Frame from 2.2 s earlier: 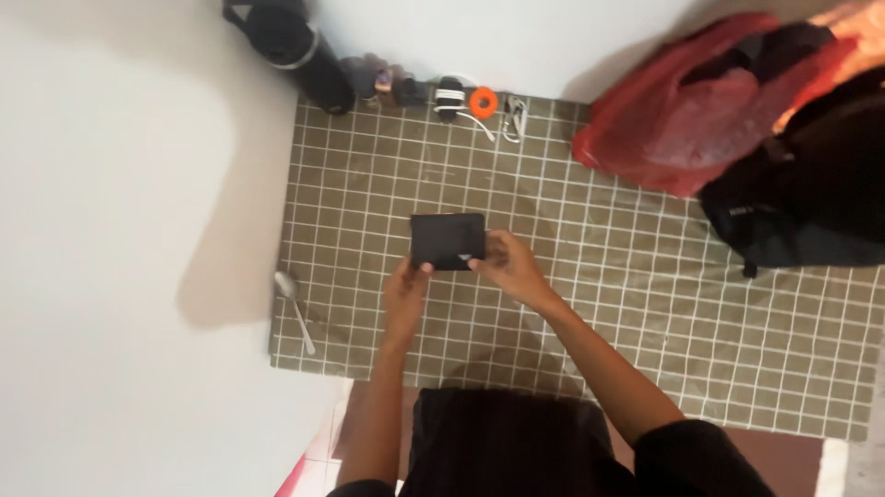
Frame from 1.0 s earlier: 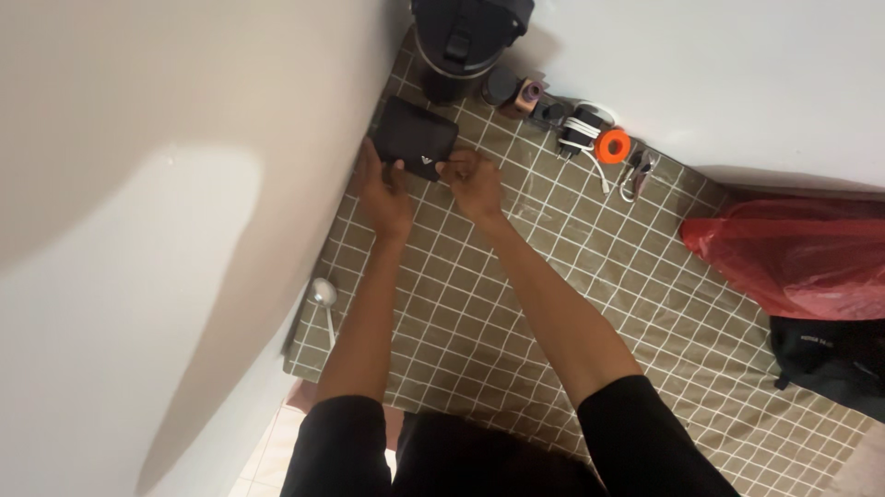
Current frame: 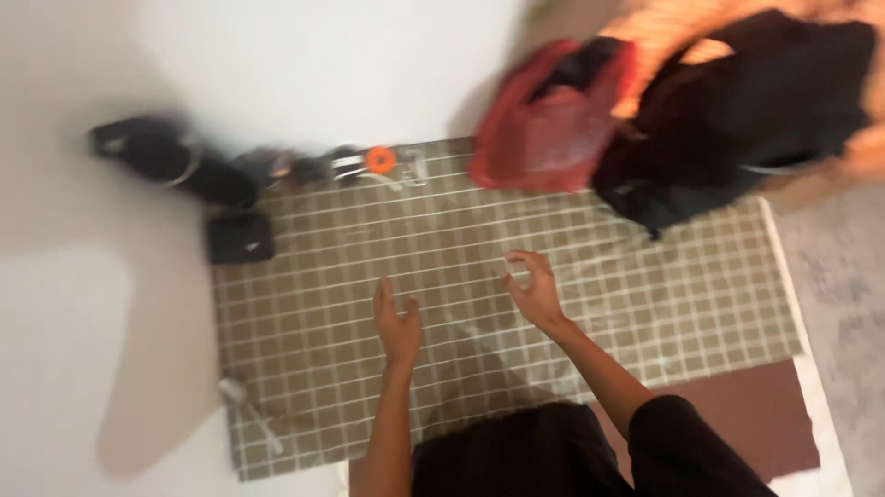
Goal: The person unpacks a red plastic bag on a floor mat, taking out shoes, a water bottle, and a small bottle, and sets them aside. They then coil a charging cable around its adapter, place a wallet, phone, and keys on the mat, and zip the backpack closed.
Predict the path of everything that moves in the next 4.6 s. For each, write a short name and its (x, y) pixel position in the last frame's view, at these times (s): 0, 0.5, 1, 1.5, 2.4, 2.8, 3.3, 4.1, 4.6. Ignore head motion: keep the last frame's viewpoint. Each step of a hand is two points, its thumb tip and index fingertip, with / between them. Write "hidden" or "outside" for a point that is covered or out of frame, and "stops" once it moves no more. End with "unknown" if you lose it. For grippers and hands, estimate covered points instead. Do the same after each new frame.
blue phone with white ring case: hidden hidden hidden hidden (793, 200) (824, 195) outside (762, 275) (621, 300)
black backpack: (733, 117) (733, 117) (733, 117) (723, 125) (712, 134) (713, 132) (709, 121) (687, 134) (687, 134)
left hand: (412, 296)/(383, 276) (572, 270)/(551, 240) (724, 215)/(752, 167) (714, 233)/(728, 203) (730, 233)/(748, 206) (742, 230)/(758, 200) (778, 209)/(761, 177) (708, 304)/(688, 284) (605, 327)/(577, 305)
right hand: (505, 275)/(508, 255) (704, 245)/(723, 225) (754, 217)/(768, 180) (779, 194)/(775, 188) (766, 209)/(761, 199) (786, 205)/(788, 190) outside (759, 232)/(751, 219) (630, 310)/(615, 300)

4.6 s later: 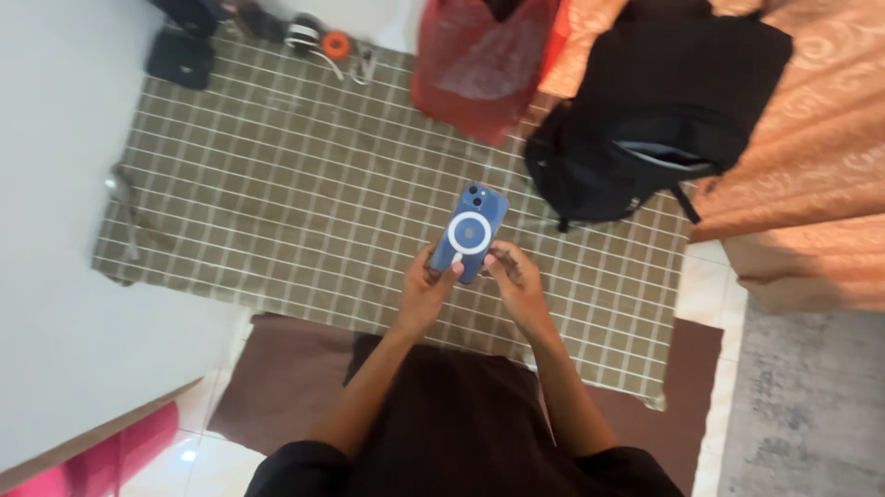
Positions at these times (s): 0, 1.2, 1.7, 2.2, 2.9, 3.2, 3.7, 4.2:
blue phone with white ring case: (469, 232) (248, 127) (238, 92) (232, 86) (241, 82) stops
left hand: (459, 264)/(451, 242) (270, 173)/(259, 157) (265, 144)/(239, 117) (260, 144)/(233, 114) (274, 161)/(237, 135) (292, 191)/(265, 164) (348, 207)/(331, 169) (446, 238)/(434, 202)
right hand: (489, 259)/(482, 247) (292, 164)/(299, 159) (285, 137)/(284, 132) (274, 131)/(280, 128) (294, 156)/(299, 141) (323, 173)/(339, 149) (418, 195)/(437, 172) (597, 198)/(642, 162)

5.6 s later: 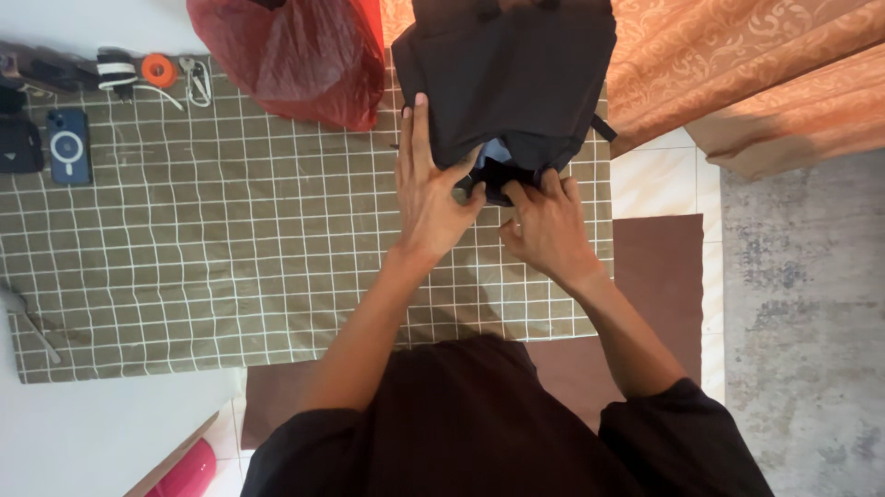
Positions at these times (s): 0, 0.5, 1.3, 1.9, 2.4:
black backpack: (505, 80) (513, 71) (531, 72) (522, 70) (509, 53)
left hand: (481, 188)/(483, 153) (468, 188)/(485, 143) (472, 188)/(497, 150) (477, 192)/(494, 147) (498, 179)/(487, 126)
right hand: (516, 220)/(512, 193) (497, 156)/(508, 162) (503, 163)/(499, 132) (511, 168)/(504, 159) (608, 146)/(566, 124)

